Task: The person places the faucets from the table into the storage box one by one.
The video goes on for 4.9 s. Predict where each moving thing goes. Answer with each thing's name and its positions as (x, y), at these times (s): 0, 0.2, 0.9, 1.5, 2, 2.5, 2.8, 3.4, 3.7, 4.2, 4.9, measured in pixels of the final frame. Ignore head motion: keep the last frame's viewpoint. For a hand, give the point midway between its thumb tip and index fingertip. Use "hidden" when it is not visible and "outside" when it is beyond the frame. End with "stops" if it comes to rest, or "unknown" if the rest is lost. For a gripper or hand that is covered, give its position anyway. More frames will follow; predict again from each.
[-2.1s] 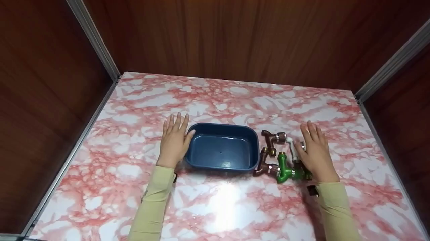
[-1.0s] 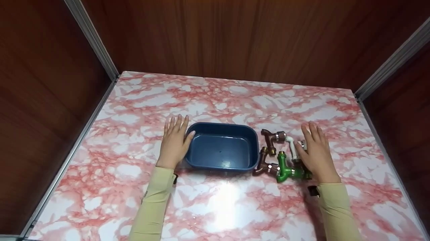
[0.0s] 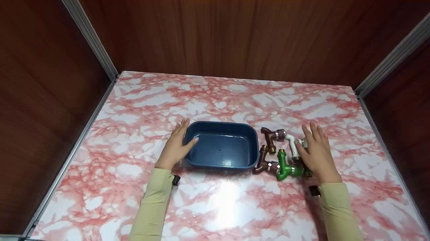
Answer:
right hand: (302, 131) (303, 132) (303, 134) (304, 137) (305, 139) (306, 142) (307, 143) (307, 145) (305, 147) (301, 149) (294, 153)

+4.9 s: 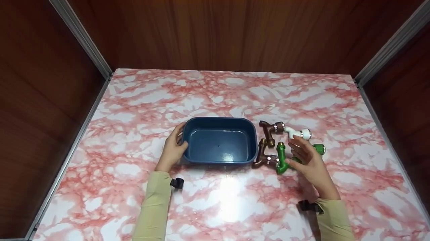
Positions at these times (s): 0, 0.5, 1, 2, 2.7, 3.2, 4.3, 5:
right hand: (293, 146) (285, 150) (281, 150) (280, 153) (278, 151) stops

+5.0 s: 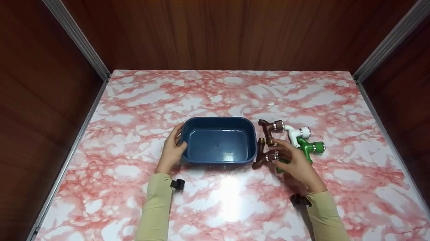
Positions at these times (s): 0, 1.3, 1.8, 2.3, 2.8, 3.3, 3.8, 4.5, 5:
brown faucet: (261, 156) (262, 155) (262, 156) (262, 155) (265, 153) (270, 150) (271, 147) (267, 143) (260, 142)
right hand: (275, 149) (276, 150) (277, 150) (277, 152) (280, 151) (285, 147) (288, 144) (282, 140) (276, 139)

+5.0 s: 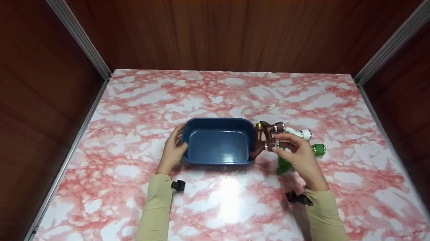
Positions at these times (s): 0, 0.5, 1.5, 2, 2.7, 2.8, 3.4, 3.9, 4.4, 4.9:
brown faucet: (261, 144) (253, 141) (233, 138) (224, 137) (212, 137) (211, 136) (206, 138) (204, 144) (203, 147) (203, 148)
right hand: (277, 140) (269, 137) (250, 134) (239, 133) (226, 131) (225, 131) (219, 134) (216, 138) stops

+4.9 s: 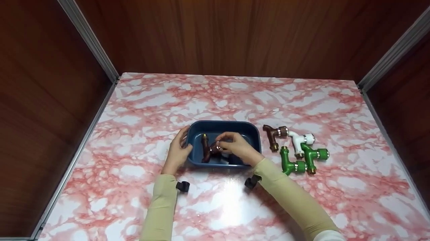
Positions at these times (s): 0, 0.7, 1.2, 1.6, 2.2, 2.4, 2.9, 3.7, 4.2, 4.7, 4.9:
right hand: (220, 140) (223, 143) (224, 144) (222, 143) (222, 145) (222, 145) (223, 145) (231, 138) (237, 137) (244, 136) (247, 136)

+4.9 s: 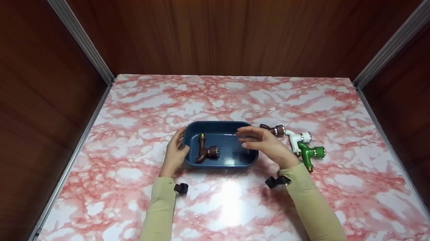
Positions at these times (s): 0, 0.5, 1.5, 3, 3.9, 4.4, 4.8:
right hand: (243, 135) (253, 131) (270, 129) (297, 132) (310, 131) (318, 133) (324, 134)

